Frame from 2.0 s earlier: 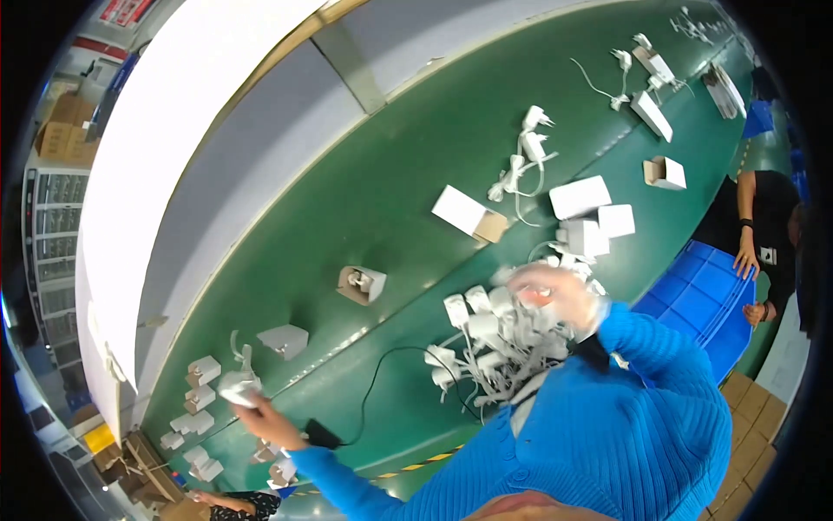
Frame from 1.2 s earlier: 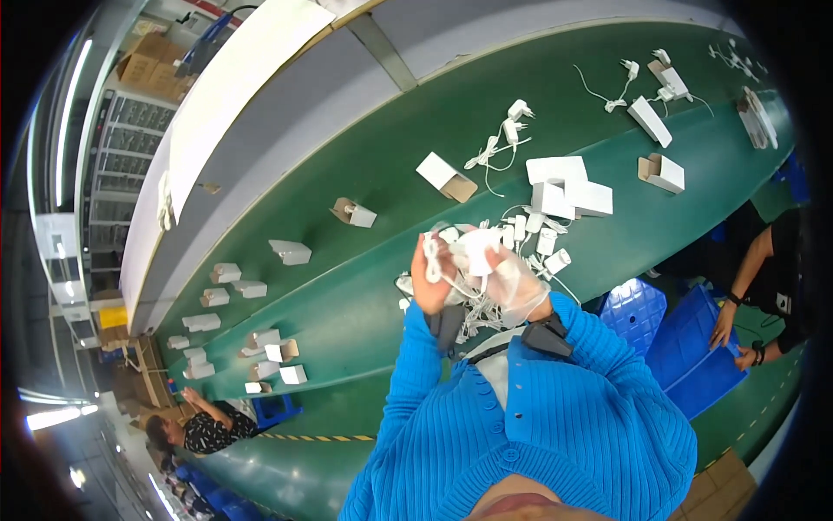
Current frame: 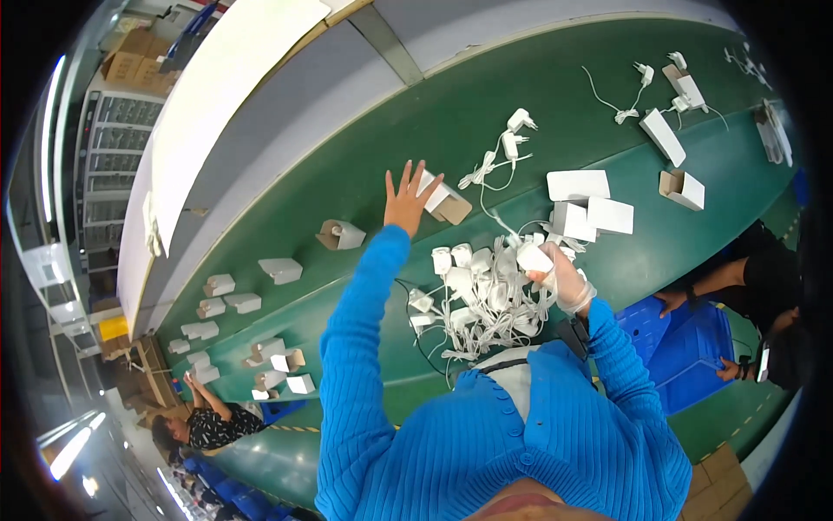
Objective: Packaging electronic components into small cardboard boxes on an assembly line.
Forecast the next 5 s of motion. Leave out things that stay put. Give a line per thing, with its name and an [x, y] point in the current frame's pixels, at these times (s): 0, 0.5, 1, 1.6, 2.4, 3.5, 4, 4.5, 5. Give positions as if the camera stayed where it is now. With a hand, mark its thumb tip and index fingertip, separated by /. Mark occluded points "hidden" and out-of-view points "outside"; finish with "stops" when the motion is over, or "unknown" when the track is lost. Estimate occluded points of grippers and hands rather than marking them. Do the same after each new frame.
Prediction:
small white cardboard box: [441, 198] [420, 212] [461, 283] [449, 274] [457, 293] [350, 224] stops
white power adapter with cable: [534, 257] [532, 246] [492, 276] [491, 237] [484, 281] hidden hidden hidden hidden
white power adapter with cable: [510, 145] [510, 145] [510, 145] [510, 145] [510, 145] [483, 171] [527, 263] [550, 294] [565, 274]
left hand: [415, 202]/[426, 178] [417, 233]/[410, 202] [450, 274]/[457, 244] [450, 271]/[453, 238] [468, 291]/[458, 249] [389, 245]/[369, 232] [481, 245]/[493, 226] [488, 226]/[501, 230] [557, 248]/[560, 243]
right hand: [524, 270]/[529, 254] [536, 253]/[525, 239] [496, 287]/[490, 263] [497, 259]/[487, 240] [496, 279]/[482, 265] [484, 183]/[484, 178] [523, 274]/[510, 252] [546, 300]/[533, 274] [540, 289]/[556, 253]

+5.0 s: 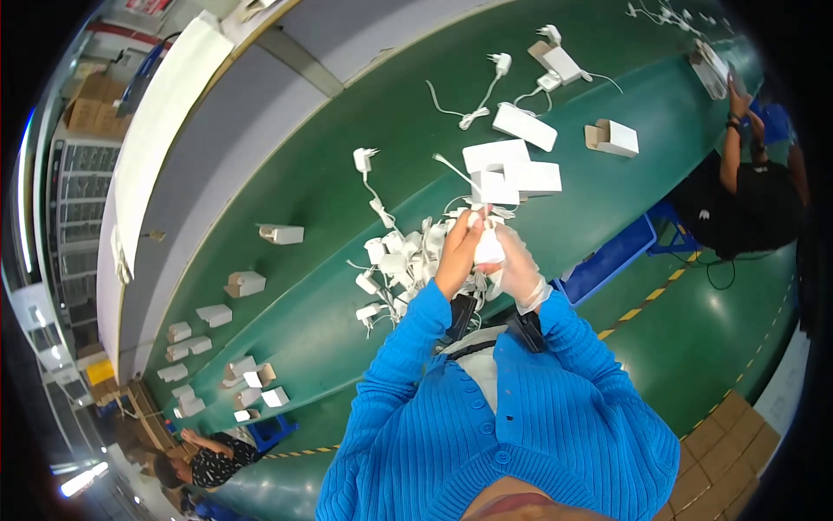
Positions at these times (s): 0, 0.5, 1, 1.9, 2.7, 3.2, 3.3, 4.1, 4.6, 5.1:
small white cardboard box: [496, 189] [489, 195] [431, 217] [388, 267] [279, 245] stops
small white cardboard box: [534, 178] [534, 178] [534, 178] [534, 178] [534, 178] [534, 178] [534, 178] [529, 178] [431, 212] [441, 272]
white power adapter with cable: [488, 246] [574, 264] [472, 254] [382, 269] hidden hidden hidden hidden hidden hidden
white power adapter with cable: [363, 159] [363, 159] [363, 159] [363, 159] [352, 188] [417, 227] [439, 249] [585, 294] [487, 254] [486, 272]
left hand: [482, 224]/[486, 219] [458, 198]/[466, 173] [412, 227]/[420, 198] [424, 272]/[403, 235] [340, 250]/[309, 242] [392, 231]/[396, 208] [410, 219]/[413, 195] [530, 182]/[522, 143] [412, 201]/[422, 182] [443, 284]/[411, 237]
right hand: [476, 268]/[485, 230] [568, 268]/[550, 253] [476, 243]/[469, 218] [441, 239]/[425, 233] [362, 200]/[374, 186] [424, 230]/[414, 218] [438, 253]/[433, 222] [591, 293]/[576, 281] [492, 261]/[483, 240] [488, 276]/[480, 257]

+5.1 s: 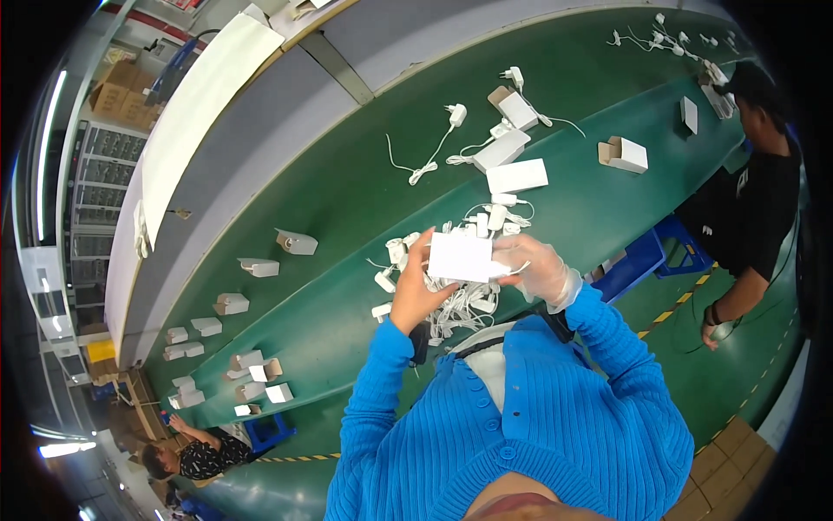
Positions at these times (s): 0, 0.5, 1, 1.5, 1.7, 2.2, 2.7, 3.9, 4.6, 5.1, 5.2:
small white cardboard box: [459, 257] [444, 297] [431, 281] [323, 198] [303, 221] stops
small white cardboard box: [501, 150] [501, 150] [501, 150] [501, 150] [501, 150] [501, 150] [501, 150] [428, 216] [435, 222] [449, 279] [436, 274]
white power adapter with cable: [500, 267] [479, 301] hidden hidden hidden hidden hidden hidden hidden hidden hidden
white power adapter with cable: [457, 115] [457, 115] [457, 115] [428, 131] [420, 136] [465, 229] [489, 253] [547, 253] [465, 219] hidden hidden
left hand: [457, 282]/[431, 235] [460, 326]/[449, 288] [462, 313]/[451, 270] [346, 229]/[322, 218] [344, 242]/[316, 231] [381, 210]/[408, 199] [445, 224]/[465, 216] [443, 236]/[439, 192] [451, 255]/[451, 205] [476, 302]/[467, 252] [458, 298]/[446, 255]
right hand: [500, 277]/[494, 257] [498, 309]/[485, 292] [481, 291]/[467, 285] [439, 138]/[428, 118] [439, 144]/[440, 134] [482, 235]/[469, 220] [496, 254]/[483, 226] [561, 270]/[537, 233] [483, 233]/[469, 216] [478, 283]/[464, 279] [470, 284]/[453, 278]

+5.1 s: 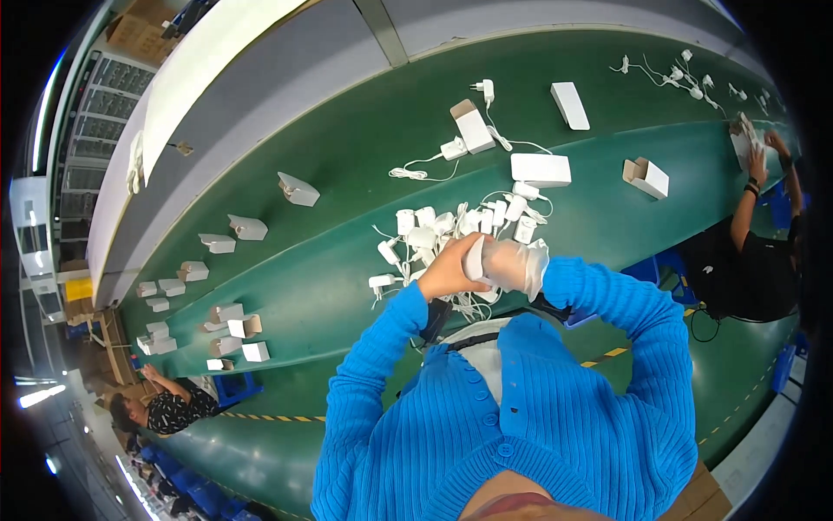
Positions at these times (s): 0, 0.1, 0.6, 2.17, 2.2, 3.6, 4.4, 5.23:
small white cardboard box: [476, 259] [462, 252] [348, 186] [336, 202] stops
small white cardboard box: [472, 128] [472, 128] [472, 128] [472, 128] [472, 128] [456, 210] [460, 219] [310, 186]
white power adapter with cable: [453, 148] [453, 148] [453, 148] [482, 242] [480, 240] [502, 219] hidden hidden
white power adapter with cable: [487, 90] [487, 90] [487, 90] [487, 90] [487, 90] [487, 90] [487, 90] [414, 139]
left hand: [485, 290]/[484, 237] [466, 282]/[461, 235] [374, 201]/[349, 180] [459, 201]/[463, 186] [459, 198]/[464, 185] [439, 232]/[448, 186] [460, 250]/[467, 203] [406, 231]/[397, 220]
right hand: [490, 270]/[477, 263] [482, 269]/[467, 261] [456, 153]/[449, 133] [467, 221]/[467, 217] [464, 227]/[463, 221] [507, 219]/[492, 194] [480, 229]/[465, 208] [433, 135]/[428, 132]

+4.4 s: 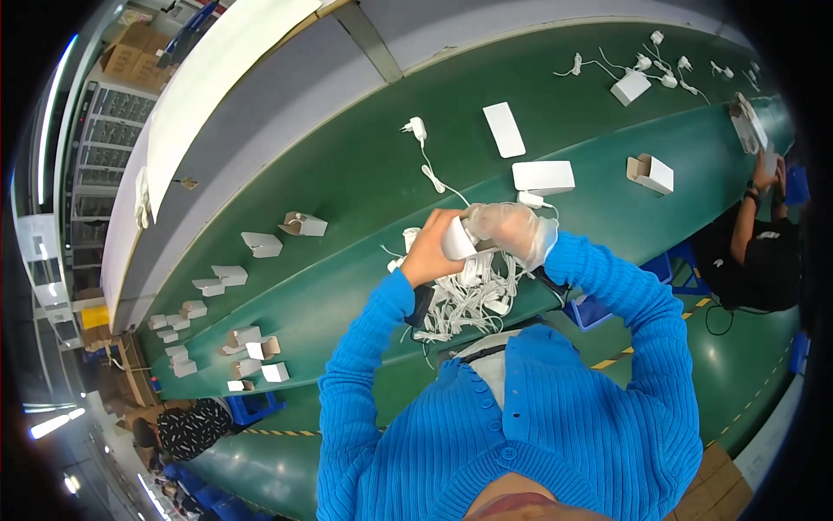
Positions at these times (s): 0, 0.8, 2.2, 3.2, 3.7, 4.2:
small white cardboard box: [458, 238] [303, 217] stops
small white cardboard box: [543, 176] [543, 176] [527, 152] [367, 271] stops
white power adapter with cable: [416, 128] [414, 156] [589, 284] [474, 299] [462, 293] [467, 295]
left hand: [463, 263]/[467, 217] [411, 246]/[402, 234] [534, 161]/[530, 121] [445, 265]/[456, 255] [445, 273]/[450, 269] [458, 267]/[461, 263]
right hand: [481, 242]/[466, 223] [432, 149]/[427, 144] [584, 296]/[575, 275] [482, 301]/[465, 290] [480, 289]/[463, 283] [495, 280]/[475, 278]

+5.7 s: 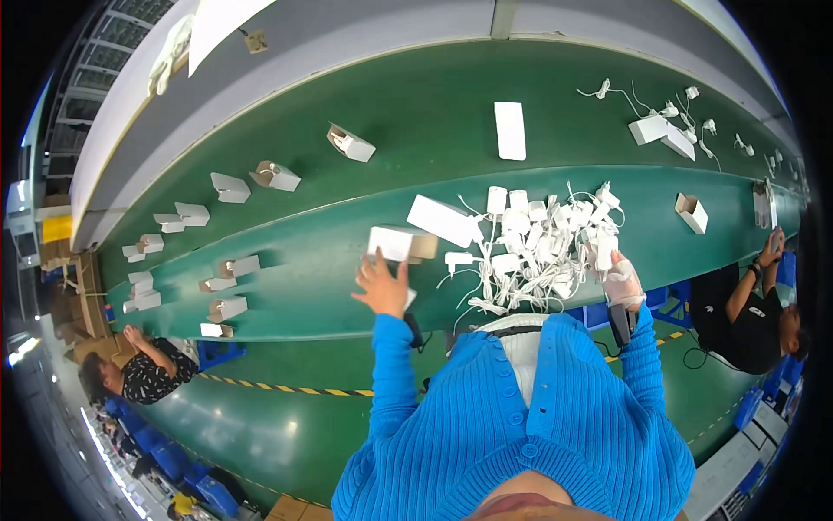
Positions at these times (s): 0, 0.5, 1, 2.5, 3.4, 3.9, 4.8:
small white cardboard box: [442, 220] [457, 214] [498, 227] [421, 147] stops
small white cardboard box: [510, 130] [510, 130] [510, 130] [510, 130] [510, 130] [510, 130] [476, 134]
small white cardboard box: [400, 244] [472, 252] stops
small white cardboard box: [407, 298] [466, 295] stops
white power adapter with cable: [607, 253] [563, 254] [520, 215] hidden hidden hidden hidden
white power adapter with cable: hidden hidden hidden [558, 213] [622, 202] [547, 233] [608, 218]
left hand: [404, 269]/[374, 247] [431, 225]/[429, 193] [481, 253]/[477, 201] [346, 195]/[311, 164] [512, 256]/[528, 267] [523, 175]/[537, 163] [475, 157]/[467, 121]
right hand: [600, 258]/[593, 251] [569, 254]/[553, 247] [526, 227]/[509, 216] [546, 227]/[559, 204] [610, 217]/[605, 187] [548, 230]/[550, 198] [619, 221]/[597, 214]

